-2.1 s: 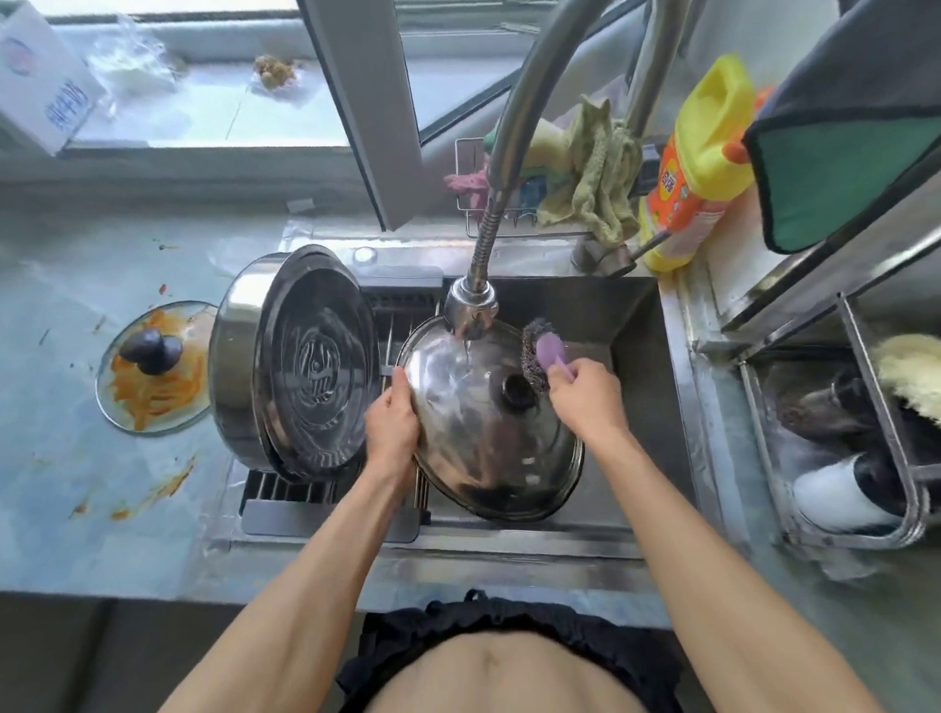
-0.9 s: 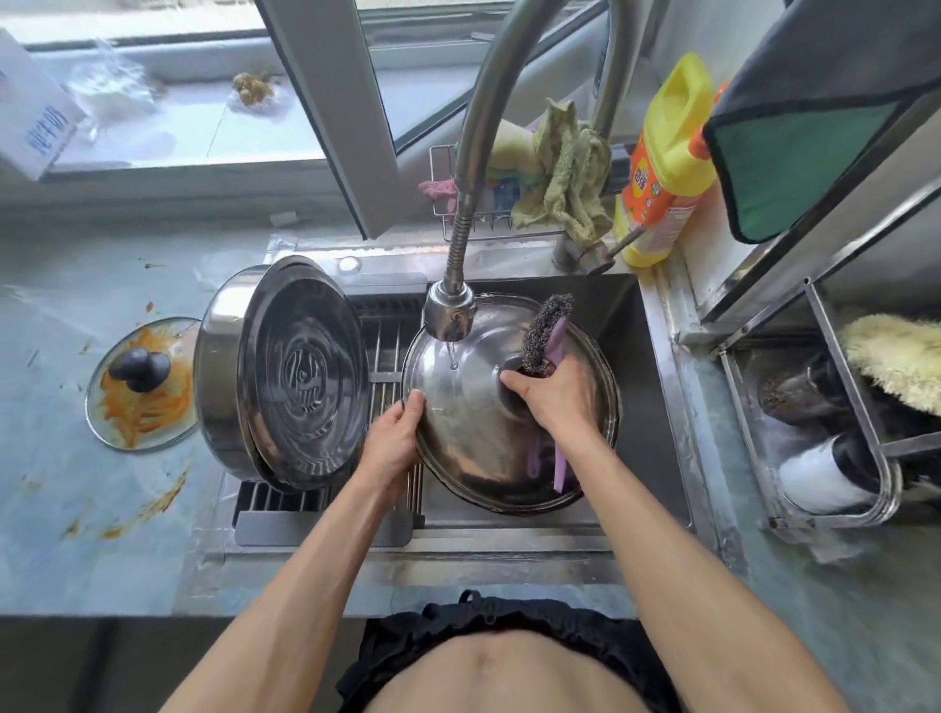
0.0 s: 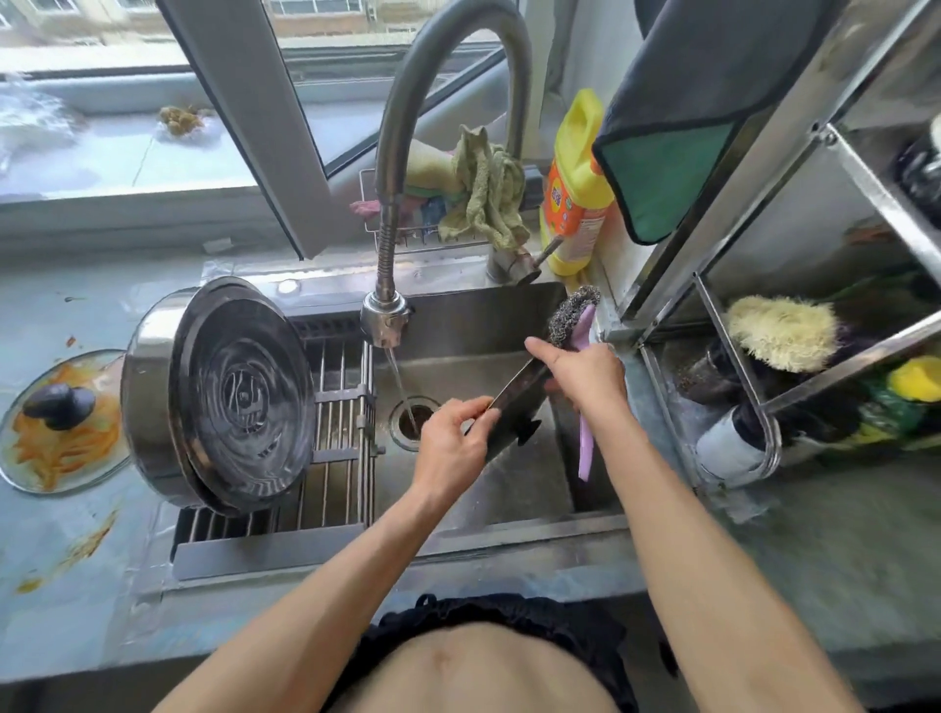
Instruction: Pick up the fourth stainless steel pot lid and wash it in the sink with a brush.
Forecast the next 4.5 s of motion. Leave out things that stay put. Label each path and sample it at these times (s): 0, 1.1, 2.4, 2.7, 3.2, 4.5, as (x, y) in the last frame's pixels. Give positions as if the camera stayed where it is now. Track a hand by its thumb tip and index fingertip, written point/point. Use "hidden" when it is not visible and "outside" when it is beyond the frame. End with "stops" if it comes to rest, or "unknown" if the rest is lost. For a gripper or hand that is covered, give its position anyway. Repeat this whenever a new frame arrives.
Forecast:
stainless steel pot lid with black knob: (512, 407) (486, 424) (458, 460) (454, 458) (470, 468) (425, 438)
purple-handled steel wool brush: (582, 350) (566, 362) (488, 415) (428, 399) (446, 402) (444, 382)
left hand: (489, 410)/(494, 402) (409, 367)/(402, 367) (376, 465)/(375, 455) (380, 459)/(378, 447) (395, 468)/(393, 454) (351, 449)/(348, 424)
right hand: (529, 333)/(551, 358) (536, 374)/(551, 358) (502, 418)/(505, 437) (450, 405)/(438, 415) (465, 415)/(450, 422) (473, 396)/(460, 390)

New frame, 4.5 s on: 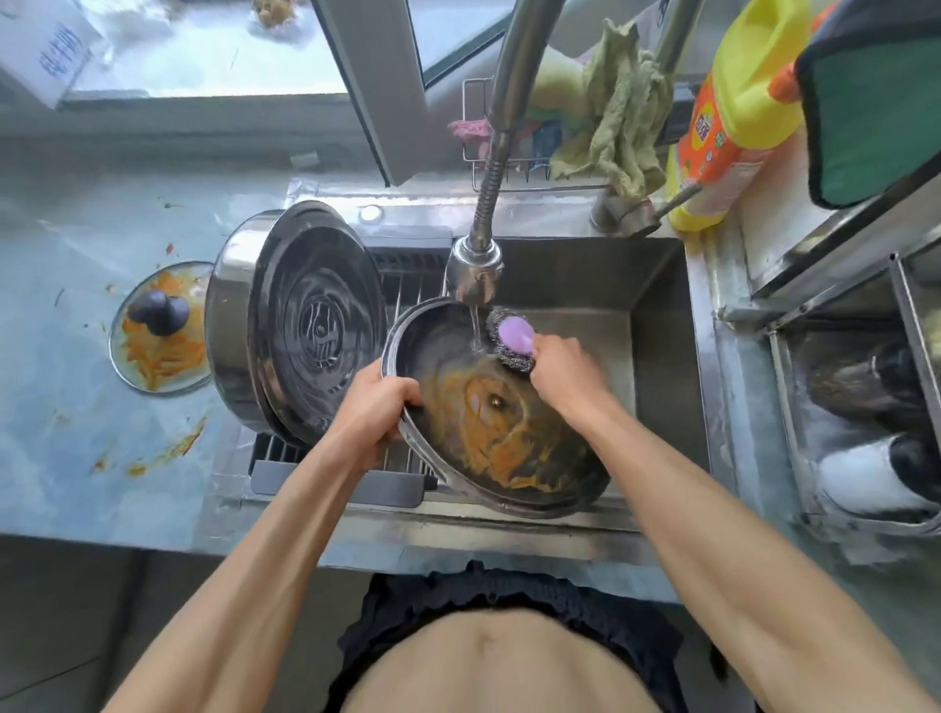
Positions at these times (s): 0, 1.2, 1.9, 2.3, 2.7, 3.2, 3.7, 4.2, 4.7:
stainless steel pot lid with black knob: (497, 406) (526, 386) (515, 367) (512, 347) (506, 357) (504, 341) (474, 342) (478, 341) (467, 341)
purple-handled steel wool brush: (523, 343) (557, 349) (483, 362) (485, 374) (533, 368) (472, 372) (526, 395) (502, 409) (499, 410)
left hand: (420, 406)/(419, 377) (460, 350)/(465, 360) (445, 320)/(463, 344) (441, 315)/(459, 335) (438, 329)/(452, 341) (422, 319)/(437, 341) (406, 323)/(420, 346) (404, 335)/(421, 353) (406, 370)/(412, 365)
right hand: (554, 364)/(538, 353) (584, 365)/(568, 355) (506, 377)/(491, 384) (508, 389)/(493, 397) (556, 385)/(538, 385) (491, 389)/(471, 385) (545, 413)/(529, 412) (530, 422)/(519, 430) (523, 428)/(506, 419)

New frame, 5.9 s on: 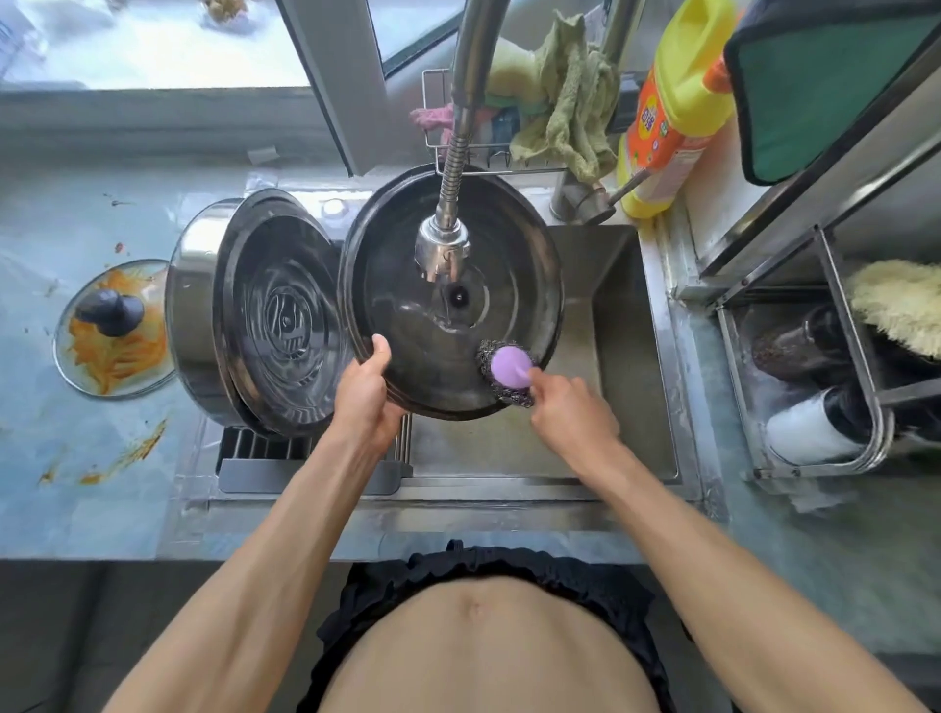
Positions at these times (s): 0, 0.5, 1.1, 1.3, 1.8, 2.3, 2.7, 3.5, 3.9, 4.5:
stainless steel pot lid with black knob: (453, 294) (459, 300) (509, 351) (473, 357) (472, 346) (478, 375) (491, 354) (498, 365) (498, 365) (495, 354)
purple-handled steel wool brush: (522, 373) (457, 388) (445, 299) (494, 283) (493, 413) (558, 344) (606, 320) (590, 394) (623, 388) (572, 359)
left hand: (388, 337)/(410, 339) (389, 337)/(414, 353) (431, 364)/(444, 365) (400, 363)/(416, 365) (409, 350)/(421, 351) (400, 357)/(411, 371) (416, 365)/(432, 375) (429, 318)/(433, 335) (427, 353)/(427, 354) (401, 324)/(430, 343)
right hand: (542, 393)/(526, 373) (479, 411)/(454, 390) (474, 321)/(449, 301) (524, 307)/(501, 282) (517, 423)/(492, 418) (578, 354)/(562, 346) (591, 348)/(612, 344) (581, 413)/(582, 415) (583, 406)/(591, 411) (580, 402)/(578, 383)

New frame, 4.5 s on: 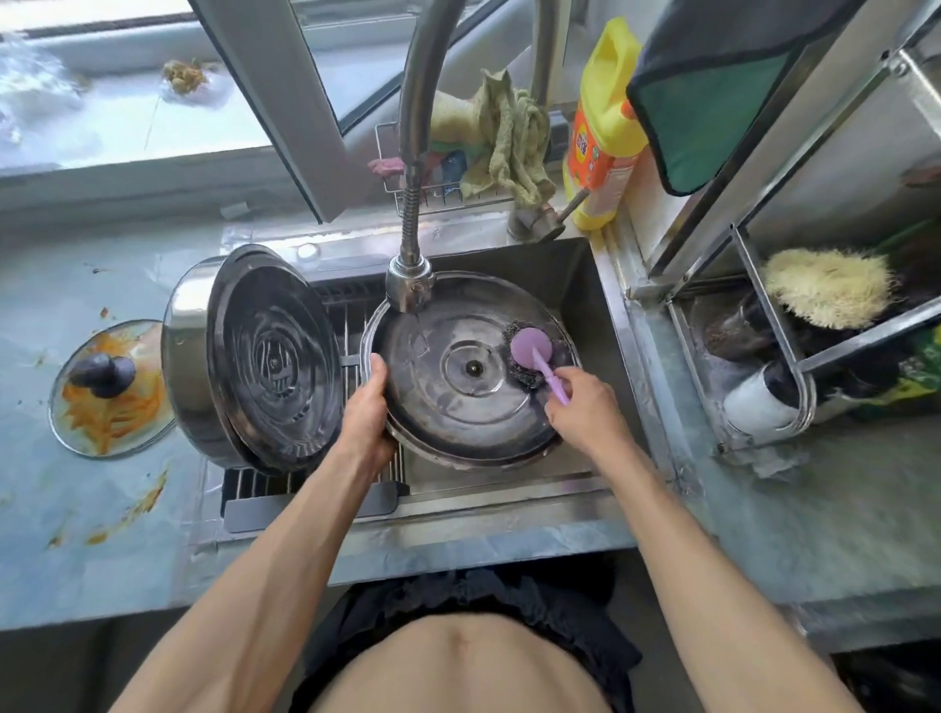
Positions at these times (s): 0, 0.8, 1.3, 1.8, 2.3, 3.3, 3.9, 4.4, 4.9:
stainless steel pot lid with black knob: (472, 369) (454, 399) (464, 390) (467, 398) (421, 351) (475, 373) (432, 375) (433, 370) (422, 369)
purple-handled steel wool brush: (543, 365) (450, 349) (427, 343) (459, 330) (489, 412) (423, 356) (423, 398) (432, 392) (512, 368)
left hand: (382, 352)/(411, 367) (379, 366)/(390, 360) (388, 350)/(404, 352) (387, 357)/(405, 360) (361, 329)/(373, 331) (392, 345)/(413, 356) (375, 338)/(389, 350) (362, 336)/(377, 357) (357, 344)/(368, 352)
right hand: (554, 403)/(551, 386) (485, 388)/(472, 354) (461, 369)/(441, 342) (488, 357)/(466, 328) (517, 431)/(498, 413) (451, 387)/(437, 359) (458, 423)/(442, 400) (464, 420)/(449, 396) (534, 392)/(525, 378)

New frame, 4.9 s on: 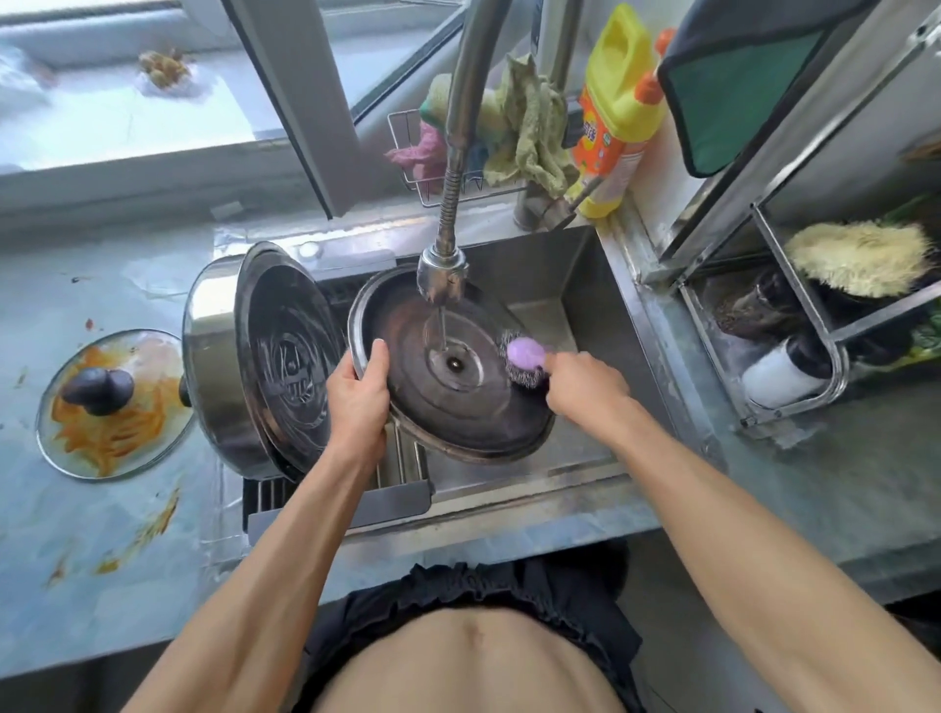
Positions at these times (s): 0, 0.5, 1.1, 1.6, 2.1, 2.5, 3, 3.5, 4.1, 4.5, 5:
stainless steel pot lid with black knob: (453, 363) (517, 378) (467, 365) (469, 387) (464, 388) (467, 385) (456, 384) (478, 381) (465, 383) (480, 370) (477, 364)
purple-handled steel wool brush: (537, 359) (455, 329) (458, 322) (457, 341) (469, 307) (482, 290) (467, 305) (446, 327) (478, 285) (479, 267) (457, 264)
left hand: (384, 342)/(397, 349) (436, 361)/(449, 369) (431, 357)/(439, 344) (428, 387)/(430, 363) (432, 393)/(441, 387) (433, 399)/(450, 354) (423, 376)/(418, 355) (430, 370)/(432, 359) (435, 367)/(441, 374) (430, 367)/(440, 361) (418, 371)/(432, 347)
right hand: (562, 381)/(549, 368) (485, 355)/(466, 330) (492, 339)/(473, 314) (492, 356)/(469, 335) (502, 314)/(476, 298) (514, 309)/(495, 291) (490, 318)/(464, 301) (483, 342)/(458, 324) (510, 304)/(492, 288) (511, 294)/(494, 263) (490, 288)/(465, 259)

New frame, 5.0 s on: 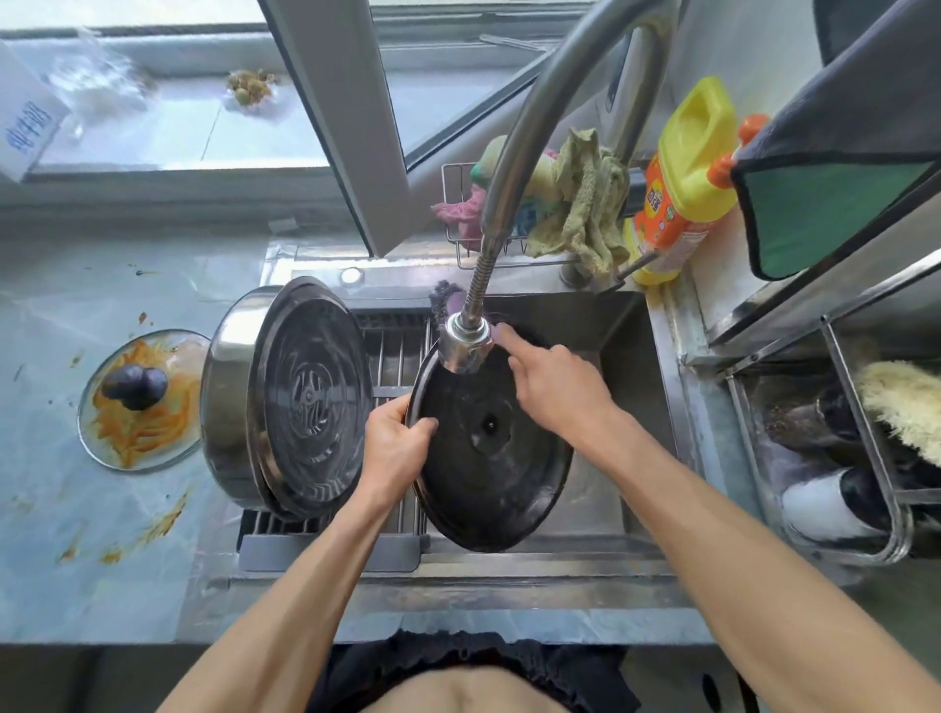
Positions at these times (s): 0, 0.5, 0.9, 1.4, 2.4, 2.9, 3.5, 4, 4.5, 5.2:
stainless steel pot lid with black knob: (490, 431) (477, 427) (478, 394) (498, 403) (481, 449) (523, 452) (511, 423) (479, 406) (516, 378) (539, 425)
purple-handled steel wool brush: (485, 326) (567, 362) (592, 443) (546, 521) (625, 485) (683, 409) (661, 398) (603, 418) (658, 389) (688, 379)
left hand: (429, 425)/(446, 406) (410, 431)/(408, 417) (425, 416)/(390, 391) (460, 446)/(444, 410) (422, 471)/(419, 455) (436, 430)/(445, 427) (425, 405)/(420, 403) (405, 412)/(405, 391) (418, 415)/(424, 411) (434, 431)/(438, 437)
right hand: (515, 357)/(495, 321) (591, 389)/(581, 371) (613, 478)/(591, 447) (567, 581)/(564, 525) (606, 518)/(609, 550) (634, 470)/(655, 475) (614, 444)/(625, 440) (564, 459)/(579, 459) (606, 431)/(622, 418) (648, 427)/(663, 450)

